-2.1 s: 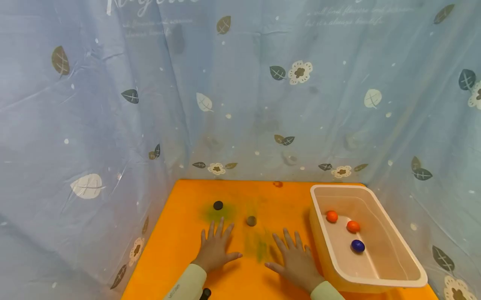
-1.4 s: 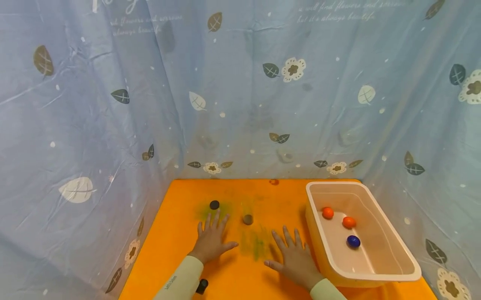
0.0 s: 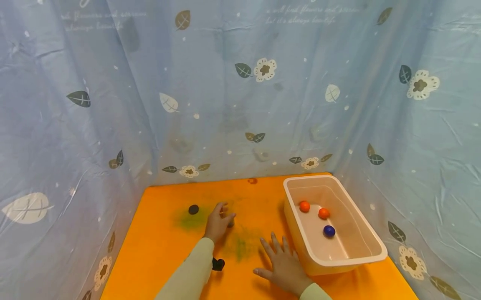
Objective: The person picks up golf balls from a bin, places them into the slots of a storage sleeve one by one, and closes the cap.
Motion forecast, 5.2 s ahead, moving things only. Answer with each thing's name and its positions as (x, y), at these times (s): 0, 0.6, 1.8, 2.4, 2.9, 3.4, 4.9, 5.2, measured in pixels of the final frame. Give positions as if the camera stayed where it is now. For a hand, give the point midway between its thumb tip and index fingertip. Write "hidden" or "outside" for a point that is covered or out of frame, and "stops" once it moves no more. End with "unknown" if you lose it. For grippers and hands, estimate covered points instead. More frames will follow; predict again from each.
clear plastic storage sleeve: (228, 216) (227, 214) (219, 234) (214, 237) (211, 241) (210, 242) (212, 244) (213, 244)
orange golf ball: (304, 206) (304, 206) (304, 206) (304, 206) (304, 206) (302, 206) (296, 185) (279, 192)
left hand: (233, 209) (234, 211) (229, 230) (224, 234) (220, 239) (219, 241) (221, 242) (223, 243)
right hand: (258, 255) (251, 250) (297, 175) (302, 192) (300, 201) (300, 211) (294, 185) (277, 193)

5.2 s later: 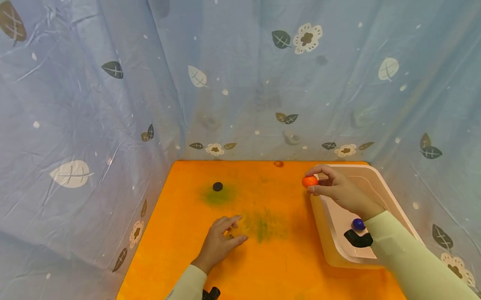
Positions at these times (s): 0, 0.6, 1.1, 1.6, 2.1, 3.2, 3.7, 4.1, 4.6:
orange golf ball: (310, 182) (267, 209) (256, 221) (246, 227) (236, 235) stops
right hand: (309, 183) (265, 213) (252, 225) (253, 224) (260, 215) (323, 177) (341, 193) (348, 205) (352, 220)

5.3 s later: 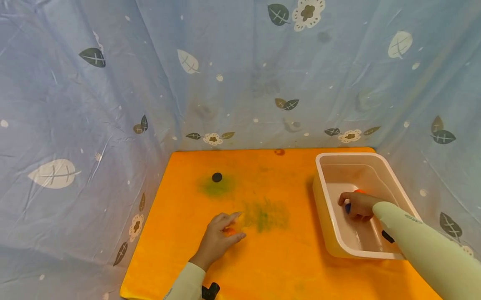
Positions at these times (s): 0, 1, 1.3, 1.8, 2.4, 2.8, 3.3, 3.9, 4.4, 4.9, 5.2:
clear plastic storage sleeve: (235, 226) (239, 228) (239, 227) (241, 226) (246, 224) (246, 224) (246, 225) (246, 227) (245, 227) stops
orange golf ball: (229, 231) (233, 233) (234, 232) (235, 231) (239, 229) (240, 229) (240, 230) (238, 231) hidden hidden hidden
blue golf ball: (349, 208) (343, 174) (341, 166) (322, 165) (289, 183) (269, 206) (261, 218) (247, 229) (246, 230) (244, 231) (242, 230)
left hand: (245, 224) (248, 225) (249, 225) (251, 224) (256, 222) (256, 222) (256, 223) (256, 225) (257, 225) (254, 224) (252, 225)
right hand: (349, 213) (340, 175) (340, 165) (321, 165) (285, 182) (264, 207) (258, 218) (258, 219) (265, 206) (300, 169) (338, 150)

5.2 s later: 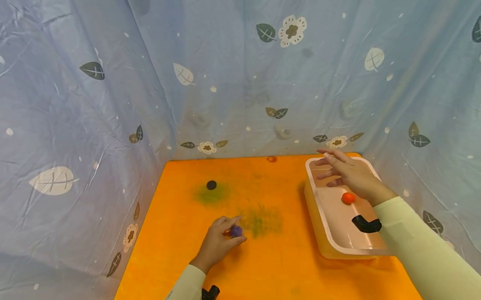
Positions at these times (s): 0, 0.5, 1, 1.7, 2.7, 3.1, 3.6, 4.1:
clear plastic storage sleeve: (236, 231) (237, 230) (233, 230) (226, 228) (226, 230) (228, 231) (231, 230) (233, 228)
blue golf ball: (236, 231) (237, 231) (233, 230) (226, 228) (226, 230) (228, 231) (231, 231) (233, 229)
orange golf ball: (348, 197) (348, 197) (348, 197) (343, 198) (327, 185) (322, 177) (313, 169) (284, 181)
left hand: (246, 227) (245, 228) (241, 227) (235, 225) (235, 226) (238, 227) (241, 227) (243, 226)
right hand: (323, 154) (348, 160) (347, 176) (337, 194) (327, 188) (322, 178) (316, 168) (289, 183)

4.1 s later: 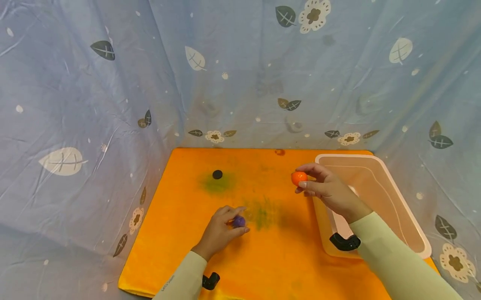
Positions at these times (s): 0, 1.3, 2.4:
orange golf ball: (299, 178) (260, 211) (248, 218)
right hand: (300, 179) (256, 214) (253, 208)

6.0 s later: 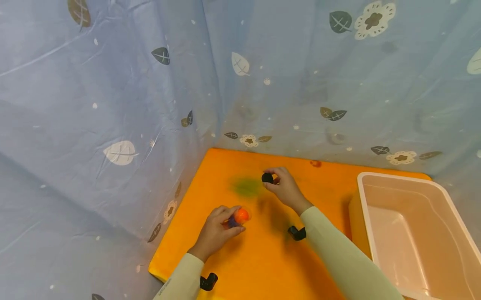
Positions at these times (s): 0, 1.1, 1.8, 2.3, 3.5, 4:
clear plastic storage sleeve: (237, 219) (258, 214) (258, 216) (258, 216) (283, 212) (286, 218)
black round cap: (268, 178) (272, 205) (271, 210) (271, 212) (285, 204) (288, 210)
blue golf ball: (233, 221) (255, 216) (255, 217) (254, 218) hidden hidden
orange golf ball: (241, 216) (263, 211) (263, 213) (262, 215) (284, 212) (287, 218)
left hand: (244, 218) (268, 215) (267, 216) (267, 217) (292, 214) (294, 219)
right hand: (265, 178) (270, 208) (268, 214) (268, 216) (304, 212) (307, 220)

